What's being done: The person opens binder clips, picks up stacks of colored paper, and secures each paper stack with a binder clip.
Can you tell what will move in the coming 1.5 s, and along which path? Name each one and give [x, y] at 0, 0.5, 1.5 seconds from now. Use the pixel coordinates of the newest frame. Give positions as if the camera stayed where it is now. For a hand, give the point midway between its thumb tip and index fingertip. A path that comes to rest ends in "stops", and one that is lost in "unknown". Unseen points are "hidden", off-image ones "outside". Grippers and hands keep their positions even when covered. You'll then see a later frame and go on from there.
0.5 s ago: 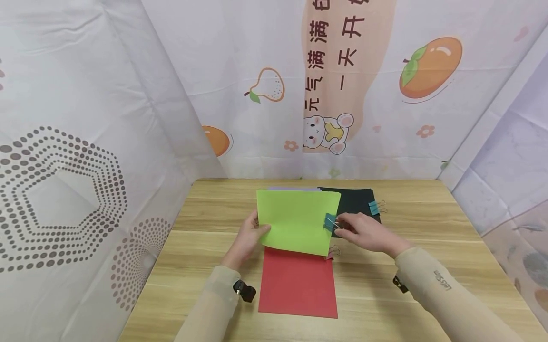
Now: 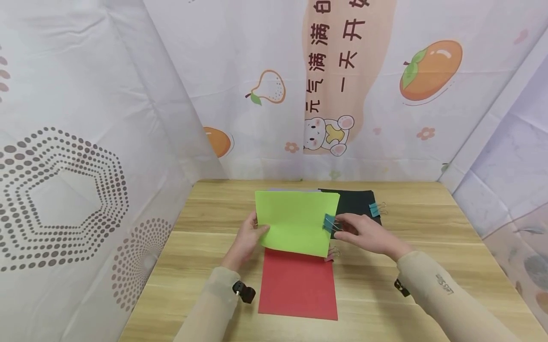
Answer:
lime green paper stack: [295, 222] [288, 220] [260, 217]
teal binder clip: [330, 223] [322, 219] [293, 213]
left hand: [266, 220] [260, 218] [234, 221]
right hand: [334, 231] [338, 229] [355, 234]

